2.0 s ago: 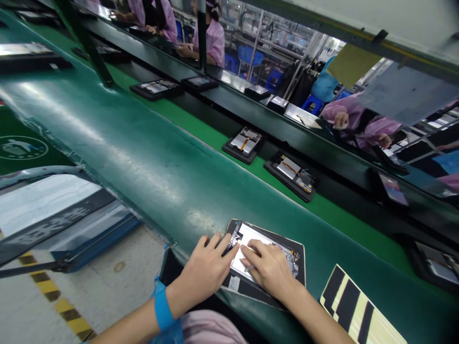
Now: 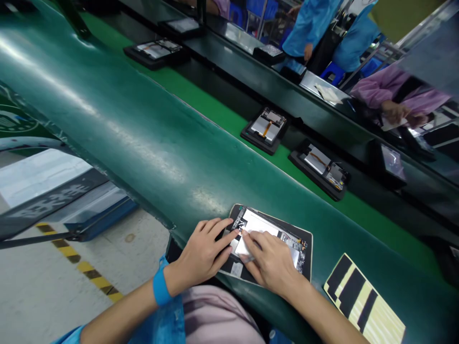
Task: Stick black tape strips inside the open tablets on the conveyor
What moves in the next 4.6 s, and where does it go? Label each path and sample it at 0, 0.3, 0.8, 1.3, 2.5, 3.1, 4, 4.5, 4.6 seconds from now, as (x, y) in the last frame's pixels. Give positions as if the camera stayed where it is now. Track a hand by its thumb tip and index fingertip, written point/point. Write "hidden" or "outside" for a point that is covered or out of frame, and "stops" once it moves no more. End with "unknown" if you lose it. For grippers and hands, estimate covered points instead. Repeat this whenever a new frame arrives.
small metal tweezers: hidden hidden hidden hidden (338, 301) (347, 300) (286, 256) (251, 230) (251, 231)
left hand: (227, 244)/(239, 232) (228, 245)/(240, 233) (229, 246)/(241, 234) (228, 246)/(241, 234) (323, 328)/(328, 298) (322, 326)/(327, 297) outside/(276, 335) (231, 258)/(238, 241) (234, 257)/(241, 237)
right hand: (245, 254)/(241, 234) (243, 259)/(241, 234) (249, 229)/(248, 232) (266, 228)/(265, 230) (341, 299)/(329, 290) (340, 293)/(336, 298) (266, 249)/(262, 249) (246, 229)/(245, 231) (247, 228)/(245, 231)

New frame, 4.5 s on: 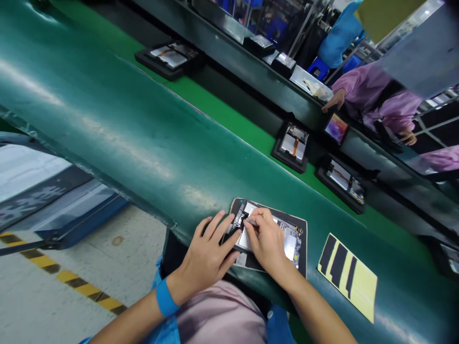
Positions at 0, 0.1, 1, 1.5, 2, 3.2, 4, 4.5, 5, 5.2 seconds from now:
open tablet on white-edged black pad: (268, 237) (268, 237) (266, 237) (249, 224) (224, 175) (255, 114) stops
open tablet on black foam tray: (293, 144) (293, 144) (293, 144) (293, 144) (293, 144) (305, 153) (293, 174) (286, 201) (277, 235) (299, 254)
small metal tweezers: (252, 222) (252, 222) (324, 258) hidden hidden (322, 175) (308, 208) (292, 249) (308, 262) (310, 270)
left hand: (235, 249)/(241, 233) (237, 248)/(243, 229) (237, 231)/(246, 208) (214, 246)/(234, 226) unknown
right hand: (248, 221)/(246, 224) (248, 221)/(246, 223) (305, 254)/(315, 241) (276, 255)/(292, 218) (255, 217)/(267, 188) (314, 173)/(318, 172) (295, 204)/(302, 206) (280, 250)/(278, 237) (300, 259)/(291, 242) (301, 261)/(291, 252)

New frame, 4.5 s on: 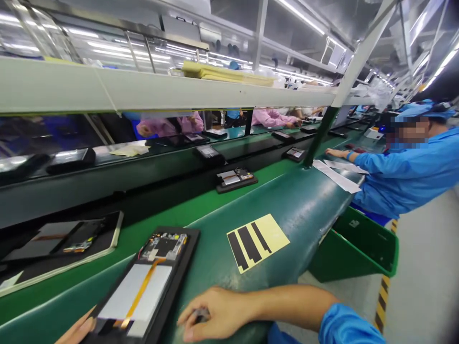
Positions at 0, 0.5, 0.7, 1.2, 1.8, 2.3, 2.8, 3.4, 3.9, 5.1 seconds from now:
open tablet on black foam tray: (168, 277) (182, 325) (192, 327) (194, 316) stops
small metal tweezers: (201, 313) (204, 319) (206, 325) hidden hidden hidden hidden hidden hidden hidden
right hand: outside/(178, 332) (186, 341)/(177, 329) (187, 342)/(181, 342) outside outside/(173, 339) outside outside outside outside (165, 336)/(169, 341)

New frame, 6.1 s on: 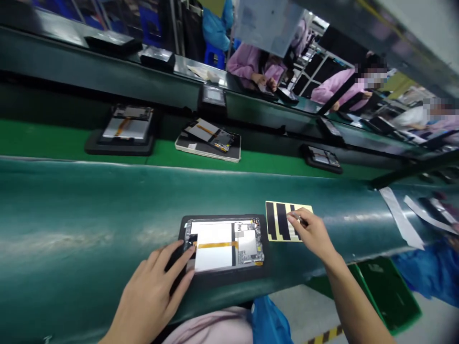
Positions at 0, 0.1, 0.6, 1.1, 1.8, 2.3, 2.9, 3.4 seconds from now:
small metal tweezers: (298, 219) (298, 226) (283, 207) (279, 206) (278, 202) (280, 203) hidden hidden
left hand: (189, 270)/(195, 249) (200, 265)/(207, 245) (276, 231)/(273, 215) (276, 228)/(271, 210) (276, 229)/(272, 211) (276, 228)/(271, 210) (232, 204)/(237, 193) (172, 282)/(187, 264)
right hand: (289, 217)/(287, 220) (289, 224)/(288, 228) (278, 206)/(275, 206) (275, 204)/(271, 204) (273, 201)/(274, 206) (276, 202)/(276, 205) (254, 224)/(253, 231) (196, 245)/(198, 247)

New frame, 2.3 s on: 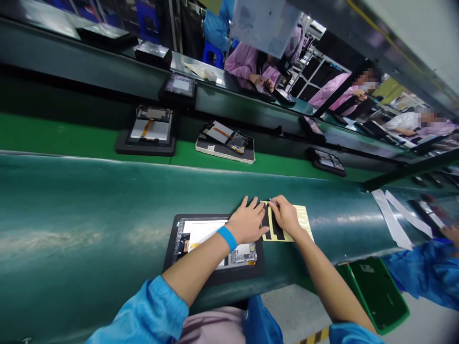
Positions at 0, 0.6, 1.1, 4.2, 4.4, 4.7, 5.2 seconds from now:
open tablet on white-edged black pad: (226, 141) (226, 141) (226, 141) (254, 142) (237, 170) (207, 236) (211, 217)
small metal tweezers: (274, 203) hidden hidden hidden (291, 194) (268, 240) (270, 220)
left hand: (270, 228)/(265, 210) (225, 203)/(231, 192) (161, 281)/(178, 263) unknown
right hand: (271, 202)/(270, 205) (247, 224)/(246, 230) (188, 244)/(190, 246) (282, 160)/(279, 167) (283, 194)/(275, 194) (261, 246)/(253, 236) (260, 228)/(256, 224)

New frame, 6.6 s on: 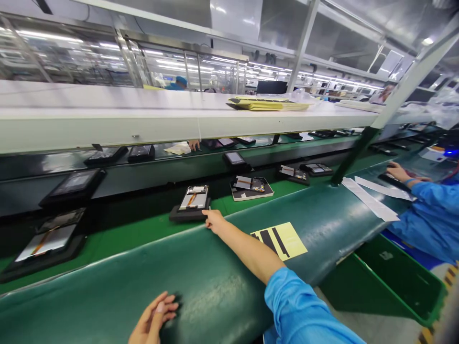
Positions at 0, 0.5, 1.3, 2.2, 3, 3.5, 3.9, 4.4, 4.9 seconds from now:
open tablet on black foam tray: (193, 202) (188, 249) (204, 296) stops
right hand: (202, 210)/(203, 212) (203, 291)/(210, 283) (194, 299)/(192, 301) (188, 310)/(187, 313) (192, 310)/(188, 312) (193, 310)/(188, 314) (192, 312)/(187, 316) stops

